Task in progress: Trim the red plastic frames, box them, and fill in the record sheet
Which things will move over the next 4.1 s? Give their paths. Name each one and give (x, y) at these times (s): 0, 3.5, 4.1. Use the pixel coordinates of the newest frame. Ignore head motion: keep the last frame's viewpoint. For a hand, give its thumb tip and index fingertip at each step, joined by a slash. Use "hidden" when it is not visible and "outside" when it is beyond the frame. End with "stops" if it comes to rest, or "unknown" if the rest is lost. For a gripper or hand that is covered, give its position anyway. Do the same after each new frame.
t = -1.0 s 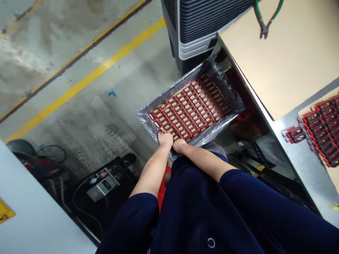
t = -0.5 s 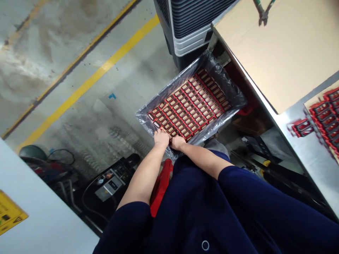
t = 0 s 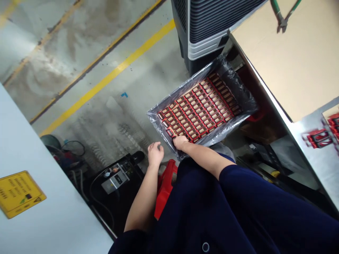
right hand: (173, 146)/(175, 142) (238, 170)/(237, 169) unknown

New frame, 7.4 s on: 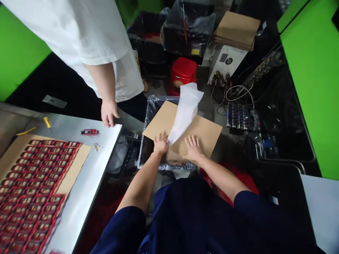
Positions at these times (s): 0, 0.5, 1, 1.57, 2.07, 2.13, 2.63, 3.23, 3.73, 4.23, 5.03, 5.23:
white foam sheet: (185, 113) (164, 121) (170, 127) (161, 142) (165, 125) (164, 127) (160, 137) (156, 133) (154, 137) (153, 145) (148, 144) (150, 143)
cardboard sheet with printed text: (183, 133) (162, 149) (161, 150) (162, 150) (158, 151) (157, 151) (161, 149) (162, 151) (164, 151) stops
left hand: (169, 141)/(169, 140) (155, 149)/(155, 149) (152, 161)/(154, 165) (136, 151)/(137, 152) (145, 166)/(147, 163) (143, 166)/(146, 163) (138, 168)/(141, 166) (129, 166)/(135, 167) (132, 174)/(140, 172) (124, 177)/(130, 176) (121, 175)/(125, 177) (120, 173)/(125, 173)
right hand: (184, 157)/(186, 141) (170, 174)/(163, 165) (171, 134)/(173, 133) (180, 163)/(181, 165) (177, 119)/(175, 123) (181, 118)/(180, 122) (163, 123)/(162, 123) (174, 118)/(164, 122) (185, 114)/(180, 117) (177, 117)/(177, 118) (160, 120)/(160, 118) (169, 128)/(170, 130)

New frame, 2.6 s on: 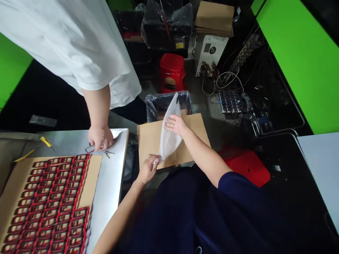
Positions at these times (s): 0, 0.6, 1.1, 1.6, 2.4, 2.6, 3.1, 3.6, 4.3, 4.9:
white foam sheet: (171, 128) (166, 126) (163, 132) (164, 139) (159, 139) (161, 139) (165, 136) (167, 138) (160, 133) (167, 139)
left hand: (159, 160)/(161, 160) (149, 162)/(154, 162) (152, 169)/(160, 167) (145, 175)/(151, 173) (141, 175)/(145, 175) (140, 173)/(144, 172) (143, 163)/(146, 162) (142, 163)/(146, 161) (148, 171)/(152, 165) (146, 170)/(152, 168)
right hand: (170, 116)/(169, 116) (179, 109)/(170, 115) (188, 103)/(184, 107) (180, 108)/(180, 110) (166, 114)/(165, 113) (175, 121)/(176, 123) (193, 131)/(193, 132) (194, 140)/(195, 140) (169, 129)/(173, 119) (193, 123)/(195, 124)

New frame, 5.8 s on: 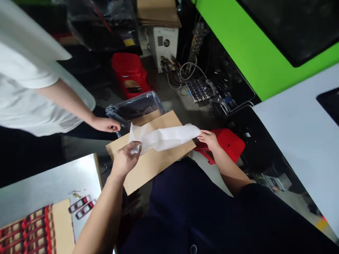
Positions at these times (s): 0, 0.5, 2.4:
white foam sheet: (164, 138) (185, 142) (152, 143)
cardboard sheet with printed text: (151, 154) (151, 154) (158, 150)
left hand: (138, 147)/(139, 144) (157, 135)/(159, 129) (128, 178)/(131, 182)
right hand: (198, 132)/(199, 131) (217, 150)/(214, 150) (186, 138)/(189, 140)

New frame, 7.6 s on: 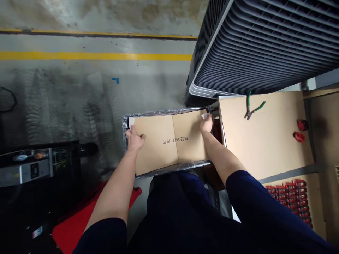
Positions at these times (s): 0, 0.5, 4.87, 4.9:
cardboard sheet with printed text: (171, 142) (170, 137) (295, 247) (295, 247)
left hand: (144, 136)/(133, 126) (151, 136)/(141, 129) (268, 235)/(268, 237) (266, 229)/(266, 230)

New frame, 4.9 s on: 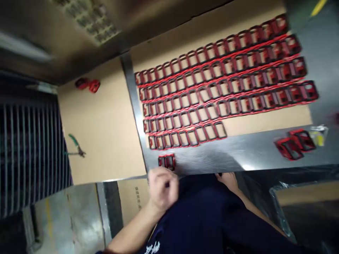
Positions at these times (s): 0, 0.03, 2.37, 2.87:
cardboard sheet with printed text: (135, 198) (135, 198) (138, 214) (134, 188)
left hand: (173, 173)/(175, 177) (167, 174)/(167, 176) (137, 223)/(134, 228) (174, 192)/(169, 184)

